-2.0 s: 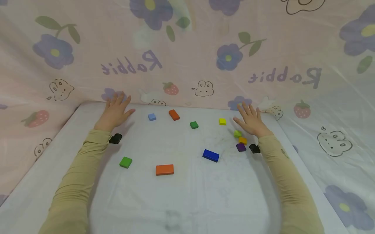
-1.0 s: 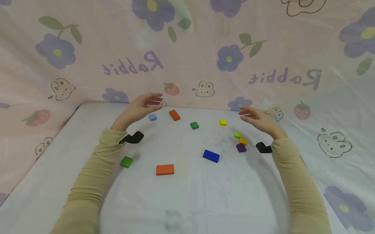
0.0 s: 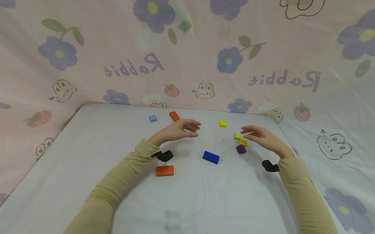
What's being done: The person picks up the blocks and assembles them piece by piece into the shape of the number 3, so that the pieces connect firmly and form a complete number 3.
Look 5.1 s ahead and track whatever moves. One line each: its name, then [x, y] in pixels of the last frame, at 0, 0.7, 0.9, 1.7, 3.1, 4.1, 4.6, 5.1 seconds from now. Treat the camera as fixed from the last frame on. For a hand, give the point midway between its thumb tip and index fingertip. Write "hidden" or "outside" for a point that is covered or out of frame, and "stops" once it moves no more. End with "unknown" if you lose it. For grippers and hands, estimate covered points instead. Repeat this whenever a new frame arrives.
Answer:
dark blue rectangular block: [211, 157] [211, 157] [211, 157] [212, 157] [212, 158] [196, 144] [186, 139] [177, 137]
purple square block: [241, 150] [241, 150] [241, 150] [240, 149] [240, 150] [223, 140] [211, 138] [201, 140]
left hand: [201, 131] [209, 150] [210, 151] [212, 156] [212, 158] [196, 144] [185, 139] [177, 138]
right hand: [246, 134] [244, 145] [244, 146] [244, 150] [243, 151] [225, 141] [213, 139] [202, 141]

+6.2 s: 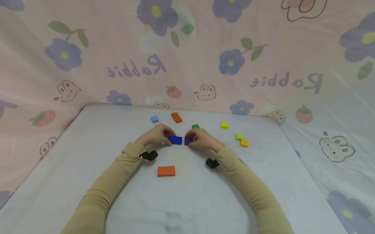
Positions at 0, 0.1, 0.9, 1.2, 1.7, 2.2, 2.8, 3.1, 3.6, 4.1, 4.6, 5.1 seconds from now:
right hand: [188, 141] [188, 142] [186, 142] [186, 142] [186, 142] [186, 142] [193, 136] [202, 131] [206, 125] [204, 126] [201, 126] [197, 128]

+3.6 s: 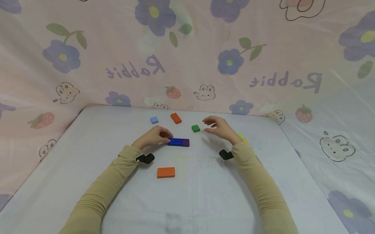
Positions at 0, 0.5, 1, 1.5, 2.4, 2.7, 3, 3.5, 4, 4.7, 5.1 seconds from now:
dark green square block: [196, 128] [196, 128] [196, 128] [195, 128] [196, 129] [196, 128] [197, 128] [197, 128] [193, 132] [191, 134] [189, 135]
right hand: [206, 126] [204, 127] [201, 127] [197, 128] [198, 129] [198, 129] [199, 129] [199, 128] [195, 133] unknown

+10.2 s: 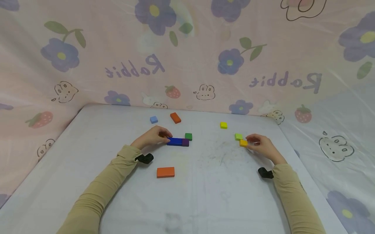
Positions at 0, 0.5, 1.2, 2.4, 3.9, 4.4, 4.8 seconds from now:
orange-yellow square block: [244, 143] [244, 143] [244, 143] [237, 142] [197, 146] [192, 147] [190, 149]
right hand: [249, 143] [248, 144] [248, 144] [241, 142] [200, 146] [195, 148] [192, 149]

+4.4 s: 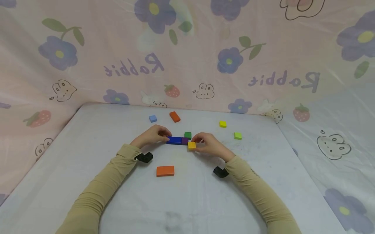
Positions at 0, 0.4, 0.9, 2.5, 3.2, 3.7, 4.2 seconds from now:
right hand: [194, 147] [192, 148] [192, 149] [192, 148] [193, 147] [208, 138] [226, 129]

